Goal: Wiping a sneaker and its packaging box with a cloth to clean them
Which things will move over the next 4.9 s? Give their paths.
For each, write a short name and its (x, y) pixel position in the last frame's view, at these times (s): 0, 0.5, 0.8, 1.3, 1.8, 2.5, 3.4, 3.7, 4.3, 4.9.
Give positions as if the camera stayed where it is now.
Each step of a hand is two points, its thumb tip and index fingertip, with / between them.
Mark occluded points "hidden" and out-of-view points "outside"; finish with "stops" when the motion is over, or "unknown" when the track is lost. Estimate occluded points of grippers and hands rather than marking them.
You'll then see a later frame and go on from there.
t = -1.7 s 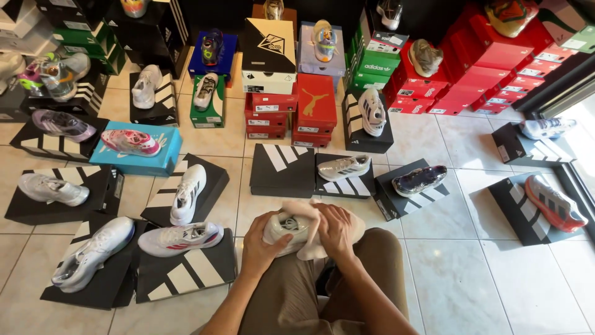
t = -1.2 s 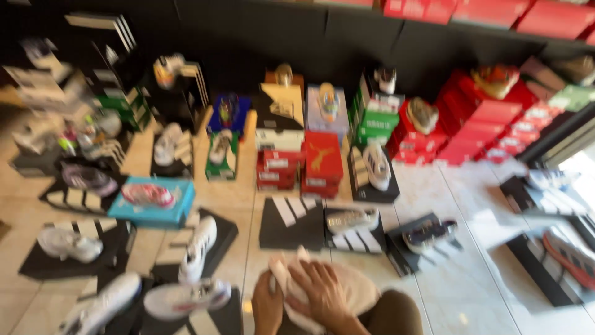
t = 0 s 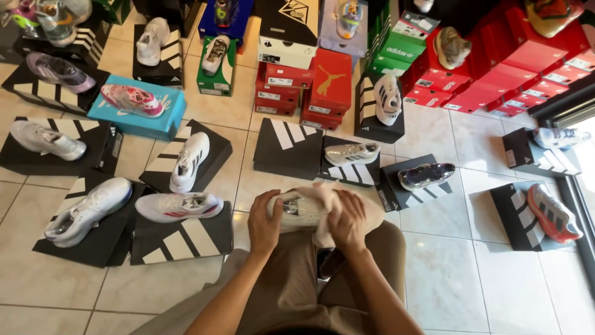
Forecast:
cream plastic-wrapped sneaker: (314, 210) (312, 211) (314, 209) (317, 216) (308, 213) (304, 213) (305, 208) (291, 215) (291, 214) (333, 195)
pale pink cloth: (342, 212) (323, 206) (321, 208) (326, 214) (314, 211) (315, 211) (342, 198) (323, 203) (316, 205) (358, 215)
left hand: (281, 200)/(280, 191) (281, 193)/(282, 189) (274, 194)/(281, 190) (283, 193)/(287, 190) (263, 200)/(274, 198) (266, 203)/(274, 194) (272, 203)/(268, 192) (275, 228)/(250, 198) (264, 227)/(251, 202) (301, 226)/(292, 205)
right hand: (333, 204)/(329, 193) (285, 201)/(291, 189) (291, 224)/(296, 198) (302, 229)/(309, 190) (296, 212)/(295, 194) (304, 202)/(298, 190) (348, 195)/(346, 201) (328, 205)/(326, 200) (304, 218)/(300, 197) (353, 185)/(347, 174)

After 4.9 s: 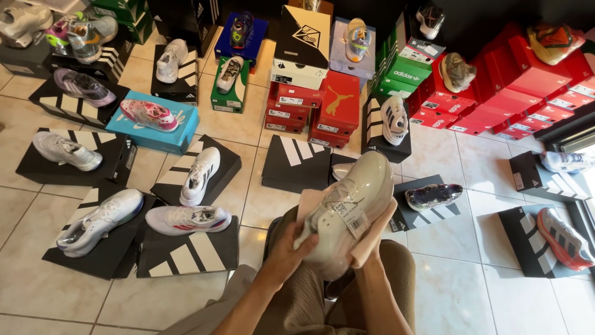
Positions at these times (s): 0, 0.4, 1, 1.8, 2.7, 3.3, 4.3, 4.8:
cream plastic-wrapped sneaker: (346, 212) (324, 205) (317, 210) (323, 232) (288, 213) (303, 214) (285, 191) (325, 223)
pale pink cloth: (370, 233) (344, 229) (375, 226) (345, 202) (307, 213) (325, 198) (335, 207) (385, 215)
left hand: (316, 241)/(305, 221) (317, 209)/(313, 201) (294, 203)/(311, 208) (314, 253)/(316, 209) (276, 231)/(284, 203) (314, 231)/(292, 178) (264, 194)/(282, 172) (253, 207)/(277, 207)
right hand: (366, 203)/(359, 192) (351, 220)/(356, 199) (381, 232)/(371, 220) (359, 215)/(354, 205) (305, 250)/(323, 206) (329, 217)/(325, 188) (338, 245)/(361, 208) (391, 211)/(394, 201)

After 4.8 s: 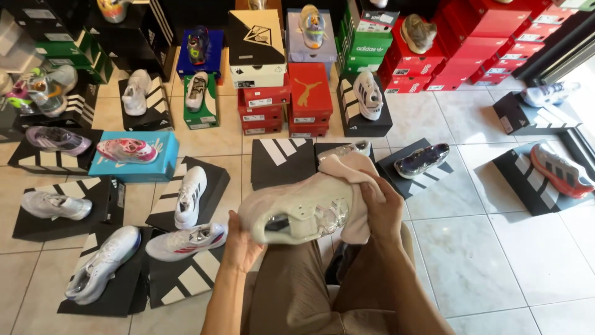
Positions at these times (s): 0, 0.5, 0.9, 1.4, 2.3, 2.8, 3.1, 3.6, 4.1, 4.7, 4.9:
cream plastic-wrapped sneaker: (302, 210) (322, 193) (311, 187) (309, 204) (320, 200) (333, 206) (333, 202) (306, 209) (299, 217) (297, 220) (303, 220)
pale pink cloth: (355, 189) (299, 194) (283, 211) (318, 178) (347, 177) (388, 185) (388, 180) (301, 207) (281, 223) (296, 213) (285, 219)
left hand: (232, 212)/(257, 206) (260, 197)/(280, 197) (264, 208)/(278, 199) (267, 228)/(275, 205) (255, 213)/(284, 202) (263, 211)/(288, 200) (315, 239)/(294, 191) (303, 237)/(287, 199) (282, 250)/(270, 214) (227, 210)/(255, 201) (236, 200)/(255, 203)
right hand: (359, 184)/(361, 174) (310, 227)/(297, 210) (276, 256)/(280, 228) (335, 185)/(334, 162) (344, 182)/(333, 170) (381, 183)/(379, 170) (390, 175)/(392, 160) (290, 205)/(286, 195) (284, 209)/(282, 205) (287, 238)/(269, 207) (275, 243)/(252, 211)

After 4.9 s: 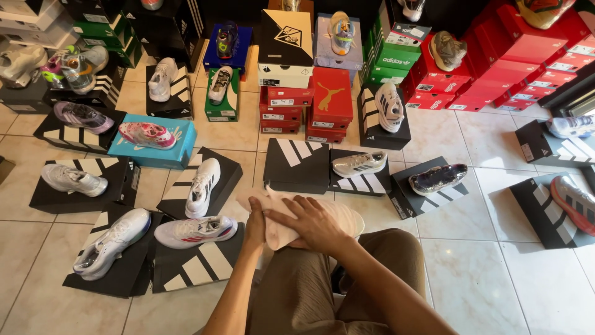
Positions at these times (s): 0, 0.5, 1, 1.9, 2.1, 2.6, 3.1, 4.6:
cream plastic-wrapped sneaker: (314, 222) (316, 220) (312, 217) (310, 217) (302, 218) (305, 219) (339, 249) (344, 248)
pale pink cloth: (299, 220) (316, 213) (327, 214) (345, 237) (319, 214) (317, 219) (370, 224) (418, 232)
left hand: (251, 195)/(268, 200) (284, 225)/(278, 204) (294, 225)/(285, 203) (283, 210)/(279, 202) (285, 212)/(279, 202) (291, 213)/(284, 202) (325, 245)/(316, 227) (390, 223)/(398, 199)
right hand: (286, 242)/(267, 209) (280, 196)/(289, 200) (320, 213)/(325, 206) (368, 210)/(350, 212) (330, 196)/(324, 175) (327, 213)/(340, 209) (411, 186)/(401, 186) (459, 230)/(425, 215)

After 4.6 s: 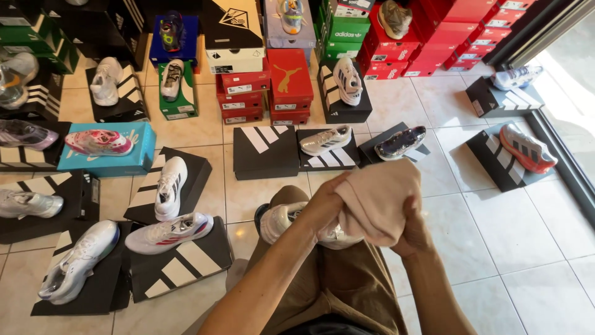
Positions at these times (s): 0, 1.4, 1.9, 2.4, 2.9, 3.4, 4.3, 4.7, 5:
cream plastic-wrapped sneaker: (311, 226) (319, 228) (303, 227) (318, 226) (315, 230) (322, 206) (298, 203) (284, 222) (267, 254)
pale pink cloth: (379, 200) (389, 208) (367, 223) (327, 217) (344, 214) (300, 215) (344, 183) (338, 205) (297, 251)
left hand: (353, 195)/(358, 171) (296, 253)/(286, 204) (350, 224)/(346, 202) (302, 250)/(290, 205) (300, 251)/(290, 210) (289, 197)/(284, 203) (268, 194)/(264, 201) (235, 206)/(238, 208) (242, 209)/(239, 194)
right hand: (416, 193)/(386, 184) (417, 209)/(407, 198) (388, 211)/(360, 206) (320, 219)/(313, 209) (341, 215)/(338, 208) (282, 242)/(284, 213) (346, 169)/(345, 168) (347, 207)/(329, 195) (292, 265)/(283, 234)

